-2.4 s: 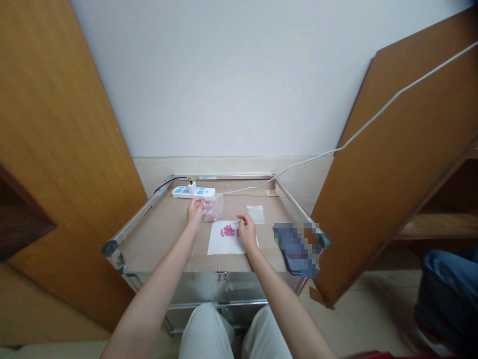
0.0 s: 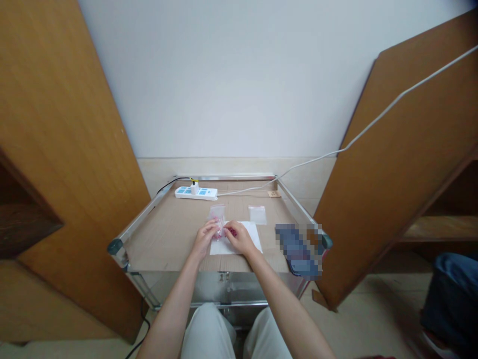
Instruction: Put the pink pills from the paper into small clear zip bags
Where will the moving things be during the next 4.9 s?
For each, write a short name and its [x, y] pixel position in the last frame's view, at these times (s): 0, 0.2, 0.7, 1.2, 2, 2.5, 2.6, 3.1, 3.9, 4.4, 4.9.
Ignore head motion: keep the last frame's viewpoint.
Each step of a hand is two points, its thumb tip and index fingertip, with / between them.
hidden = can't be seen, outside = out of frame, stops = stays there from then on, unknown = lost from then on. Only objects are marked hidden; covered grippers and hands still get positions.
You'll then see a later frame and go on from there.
left hand: [219, 228]/[219, 230] [223, 232]/[223, 235] [225, 232]/[223, 235] [223, 231]/[223, 235] [219, 231]/[220, 235] [220, 230]/[220, 234] [221, 230]/[220, 234] [215, 228]/[215, 225] [227, 239]/[226, 219] [229, 236]/[230, 220] [228, 234]/[228, 218]
right hand: [226, 231]/[224, 231] [226, 231]/[225, 232] [226, 232]/[225, 235] [225, 233]/[224, 237] [228, 231]/[229, 232] [228, 231]/[222, 228] [228, 231]/[222, 227] [232, 226]/[226, 223] [227, 228]/[226, 224] [229, 228]/[227, 224] [243, 219]/[237, 217]

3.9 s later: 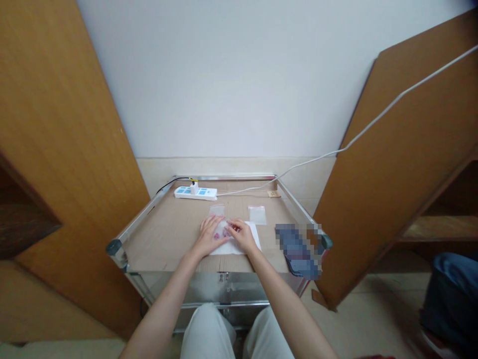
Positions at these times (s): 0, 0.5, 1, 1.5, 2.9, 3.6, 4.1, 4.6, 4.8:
left hand: [227, 239]/[226, 219] [229, 236]/[230, 220] [227, 234]/[228, 218] [232, 237]/[233, 223] [234, 230]/[230, 214] [224, 217]/[223, 212] [227, 218]/[227, 212] [225, 217]/[228, 216] [223, 216]/[224, 209]
right hand: [227, 228]/[226, 223] [229, 228]/[227, 224] [243, 219]/[237, 216] [240, 219]/[231, 217] [240, 218]/[233, 218] [235, 221]/[234, 223] [237, 219]/[234, 225] [232, 225]/[233, 224] [232, 226]/[227, 226]

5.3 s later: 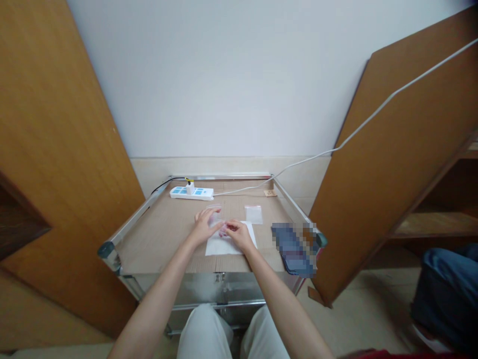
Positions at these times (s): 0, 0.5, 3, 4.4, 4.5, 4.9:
small clear zip bag: [219, 225] [219, 230] [229, 227] [222, 231] [221, 232] [222, 237]
left hand: [223, 224]/[222, 211] [224, 236]/[224, 222] [230, 235]/[233, 222] [216, 226]/[217, 221] [216, 226]/[217, 223] [216, 227]/[215, 228]
right hand: [223, 229]/[222, 225] [223, 229]/[223, 229] [238, 217]/[228, 217] [230, 223]/[229, 231] [229, 225]/[229, 233] [231, 228]/[228, 235]

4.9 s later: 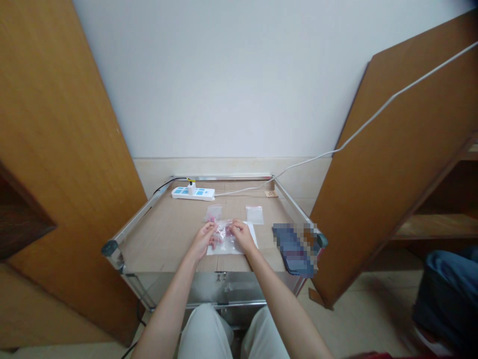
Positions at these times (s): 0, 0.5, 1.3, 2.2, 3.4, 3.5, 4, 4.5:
small clear zip bag: [223, 236] [225, 242] [224, 241] [220, 247] [219, 244] [219, 244] [223, 242] [224, 241]
right hand: [232, 227]/[230, 234] [228, 227]/[227, 229] [227, 228]/[226, 229] [224, 233]/[224, 233] [226, 230]/[225, 230] [227, 229]/[226, 230] [229, 228]/[228, 230] [230, 225]/[228, 227]

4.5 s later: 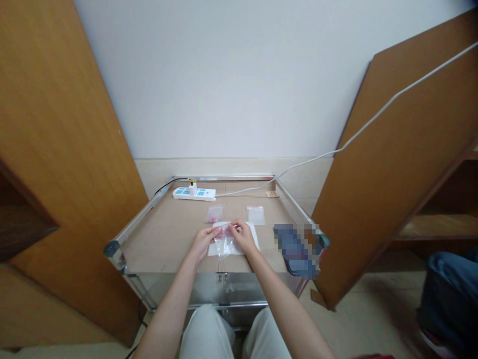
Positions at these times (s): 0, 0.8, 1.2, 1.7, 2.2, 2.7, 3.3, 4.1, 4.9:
small clear zip bag: [226, 241] [223, 233] [223, 225] [251, 212] [253, 214] stops
left hand: [220, 230]/[222, 229] [215, 226]/[218, 225] [214, 225]/[215, 222] [214, 226]/[215, 225] [214, 227]/[216, 225] [214, 226]/[216, 225] [218, 229]/[219, 227] [215, 223]/[217, 222] [203, 208]/[202, 209]
right hand: [231, 226]/[229, 227] [232, 226]/[231, 224] [234, 228]/[229, 226] [258, 211]/[255, 209] [256, 214]/[256, 206] [244, 221]/[242, 216] [246, 223]/[241, 220] stops

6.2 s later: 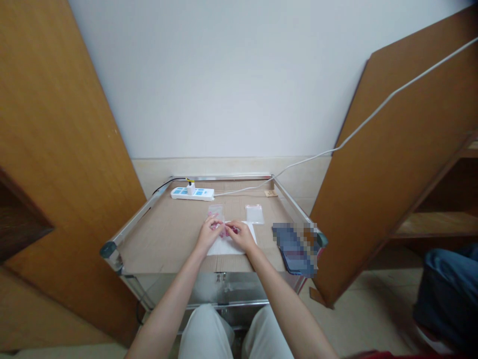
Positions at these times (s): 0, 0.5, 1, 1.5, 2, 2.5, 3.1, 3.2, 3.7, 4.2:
left hand: [222, 225]/[222, 225] [224, 224]/[225, 224] [224, 225]/[225, 226] [224, 228]/[224, 232] [222, 228]/[223, 231] [223, 226]/[224, 229] [217, 221]/[220, 223] [215, 222]/[218, 220] [217, 229]/[213, 212] [226, 239]/[226, 221]
right hand: [227, 228]/[223, 227] [227, 228]/[224, 227] [228, 229]/[226, 231] [228, 229]/[227, 232] [232, 227]/[232, 229] [232, 228]/[227, 227] stops

